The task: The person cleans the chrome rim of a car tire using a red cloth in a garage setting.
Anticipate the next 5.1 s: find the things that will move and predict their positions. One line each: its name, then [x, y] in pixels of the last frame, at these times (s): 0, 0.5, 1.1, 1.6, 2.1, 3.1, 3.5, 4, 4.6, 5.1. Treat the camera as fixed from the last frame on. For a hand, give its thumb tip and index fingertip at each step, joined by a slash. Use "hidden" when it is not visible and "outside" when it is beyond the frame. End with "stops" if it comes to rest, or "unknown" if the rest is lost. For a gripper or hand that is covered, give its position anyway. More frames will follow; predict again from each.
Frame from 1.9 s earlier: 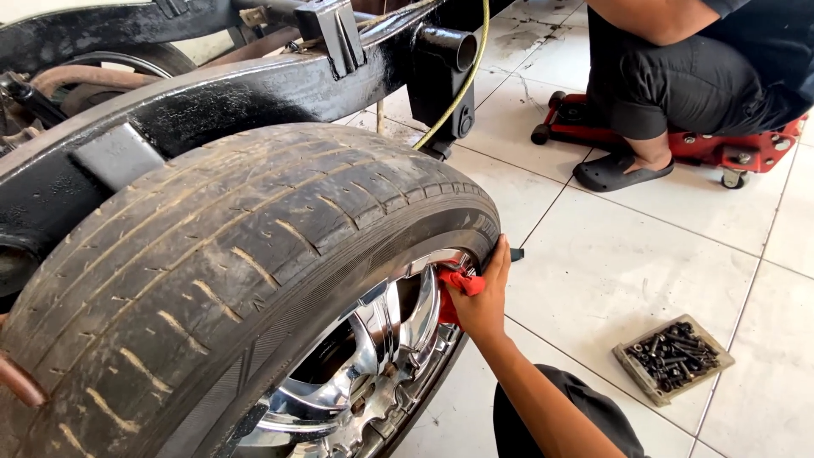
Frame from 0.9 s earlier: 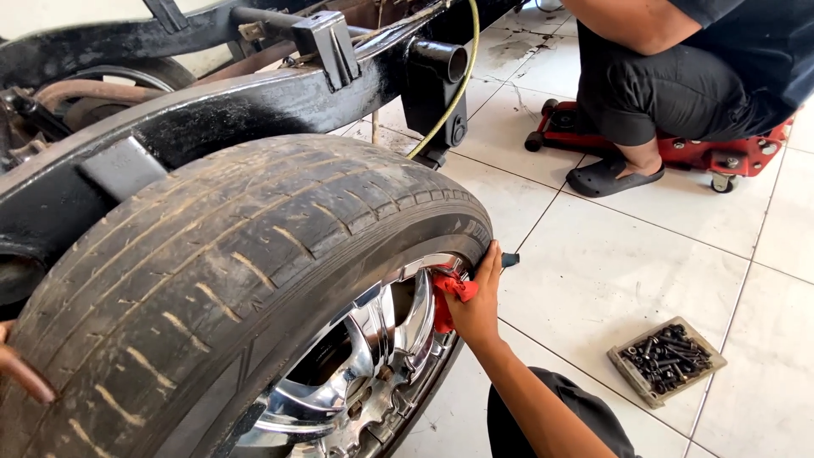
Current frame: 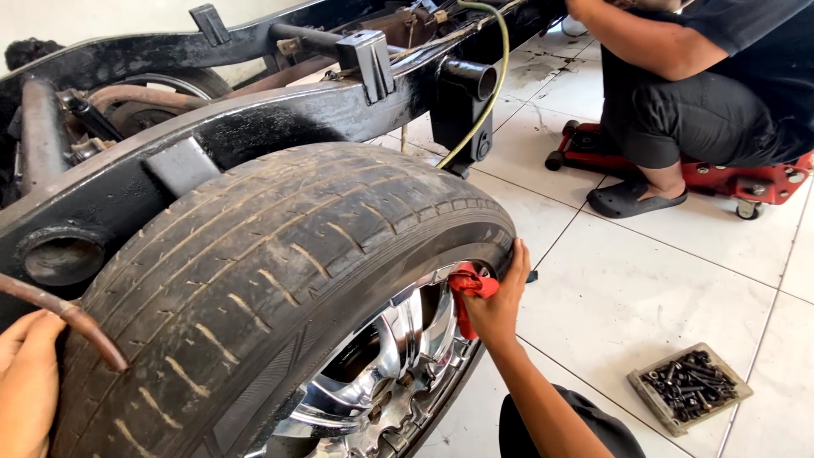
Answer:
red cloth: [469, 289] [473, 289] [468, 291] [470, 290] [469, 291] [473, 290] [477, 286] [506, 288] [427, 370] [434, 418]
left hand: [59, 307]/[84, 312] [58, 300]/[79, 300] [62, 299]/[77, 296] [60, 296]/[80, 298] [52, 302]/[63, 303] [57, 300]/[70, 301] [58, 300]/[76, 300] [49, 295]/[69, 295] [49, 292]/[72, 291] [36, 292]/[68, 292]
right hand: [460, 280]/[519, 240] [461, 282]/[516, 241] [464, 286]/[511, 241] [465, 284]/[508, 245] [472, 291]/[508, 243] [467, 286]/[512, 239] [476, 280]/[522, 234] [504, 285]/[507, 264] [430, 370]/[425, 353] [440, 402]/[453, 385]

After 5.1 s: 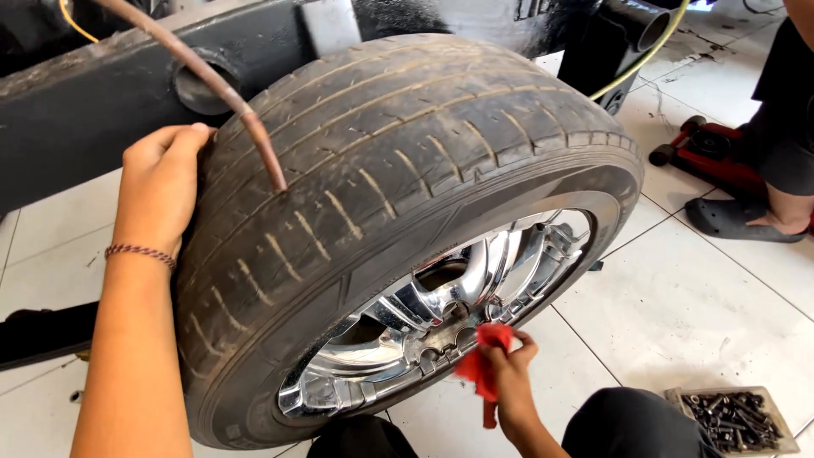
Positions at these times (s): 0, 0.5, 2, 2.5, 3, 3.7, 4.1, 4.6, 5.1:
red cloth: [483, 356] [456, 359] [440, 361] [473, 343] [448, 355] [442, 360] [432, 365] [423, 372] [417, 371]
right hand: [494, 344]/[507, 334] [468, 347]/[475, 332] [449, 348]/[452, 326] [471, 338]/[476, 326] [444, 349]/[448, 332] [450, 339]/[456, 336] [437, 345]/[440, 338] [429, 344]/[433, 341] [421, 344]/[425, 344]

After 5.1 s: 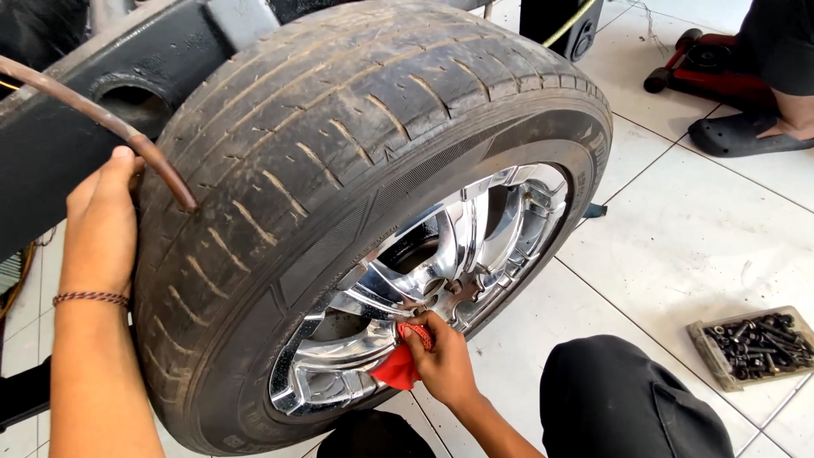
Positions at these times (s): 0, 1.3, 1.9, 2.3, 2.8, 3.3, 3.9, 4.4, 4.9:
red cloth: [403, 358] [434, 300] [438, 310] [434, 315] [413, 342] [448, 324] [426, 314] [418, 335] [414, 347]
left hand: [119, 151]/[155, 158] [127, 167]/[155, 176] [124, 162]/[153, 171] [128, 159]/[153, 170] [130, 156]/[154, 171] [129, 162]/[153, 172] [125, 156]/[150, 169] [114, 152]/[137, 164] [111, 154]/[135, 168]
right hand: [403, 330]/[409, 329] [447, 285]/[448, 286] [439, 291]/[444, 286] [439, 297]/[439, 290] [420, 310]/[407, 304] [461, 298]/[442, 289] [440, 293]/[424, 286] [427, 334]/[419, 311] [419, 328]/[424, 317]

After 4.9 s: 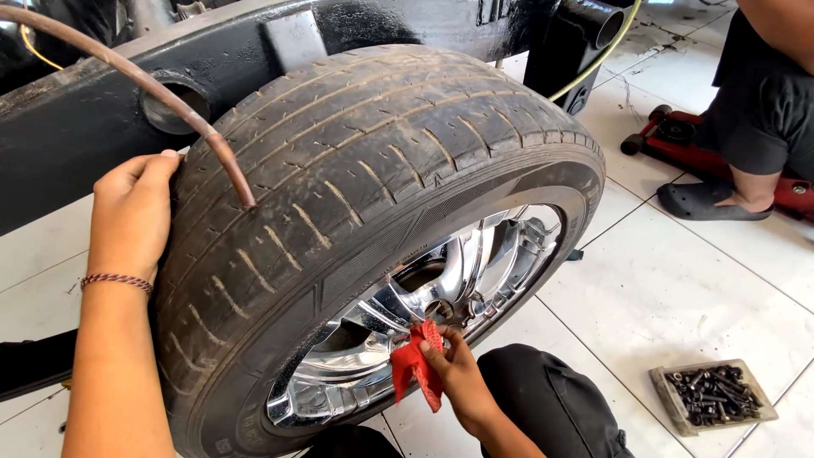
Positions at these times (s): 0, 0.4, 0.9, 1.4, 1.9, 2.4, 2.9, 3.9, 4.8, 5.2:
red cloth: [417, 361] [428, 337] [448, 313] [433, 335] [432, 310] [436, 308] [433, 321] [427, 321] [432, 316] [428, 338]
left hand: [170, 154]/[183, 168] [168, 160]/[182, 172] [156, 162]/[180, 174] [161, 159]/[174, 172] [154, 161]/[170, 169] [158, 163]/[172, 172] [158, 165]/[174, 175] [159, 168]/[179, 178] [156, 170]/[172, 181] [154, 165]/[167, 175]
right hand: [424, 343]/[427, 333] [438, 315]/[426, 317] [473, 304]/[460, 297] [440, 354]/[440, 345] [427, 351]/[426, 313] [425, 332]/[420, 314] [423, 348]/[423, 320] [437, 334]/[432, 313] [431, 367]/[420, 328] [432, 360]/[425, 348]

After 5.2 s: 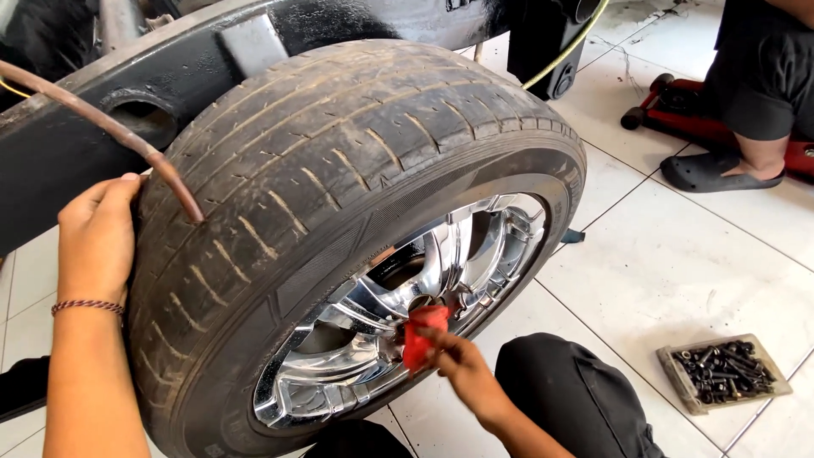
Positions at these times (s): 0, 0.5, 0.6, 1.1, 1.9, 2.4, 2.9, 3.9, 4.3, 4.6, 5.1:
red cloth: [424, 333] [451, 296] [452, 296] [449, 307] [415, 336] [438, 323] [455, 307] [442, 308] [455, 303] [431, 309] [419, 326]
right hand: [427, 355]/[420, 343] [450, 317]/[446, 288] [446, 321]/[446, 292] [449, 331]/[455, 293] [411, 385]/[415, 339] [422, 372]/[421, 338] [437, 350]/[436, 313] [426, 355]/[424, 324] [426, 340]/[436, 301] [399, 366]/[413, 309] [418, 377]/[417, 339]

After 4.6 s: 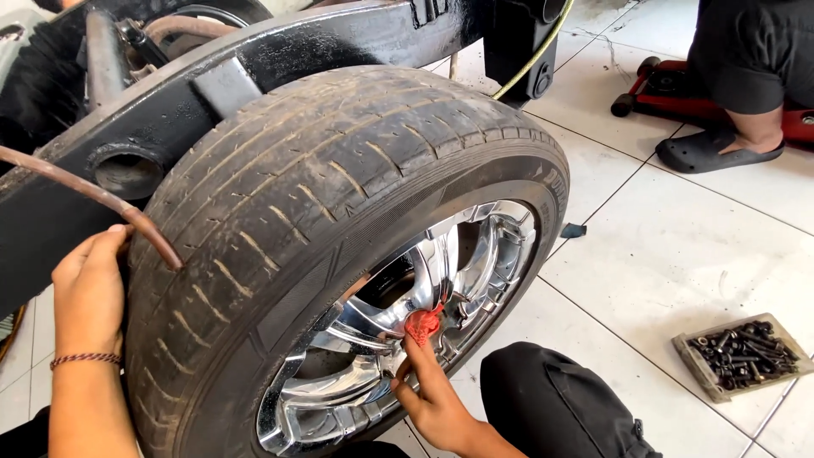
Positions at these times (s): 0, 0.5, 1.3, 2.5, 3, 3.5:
red cloth: [422, 324] [414, 342] [417, 338] [404, 348] [429, 329] [426, 342]
right hand: [394, 384]/[404, 326] [417, 393]/[413, 355] [410, 383]/[407, 345] [397, 396]/[380, 363] [434, 352]/[431, 344] [432, 347]/[432, 329]

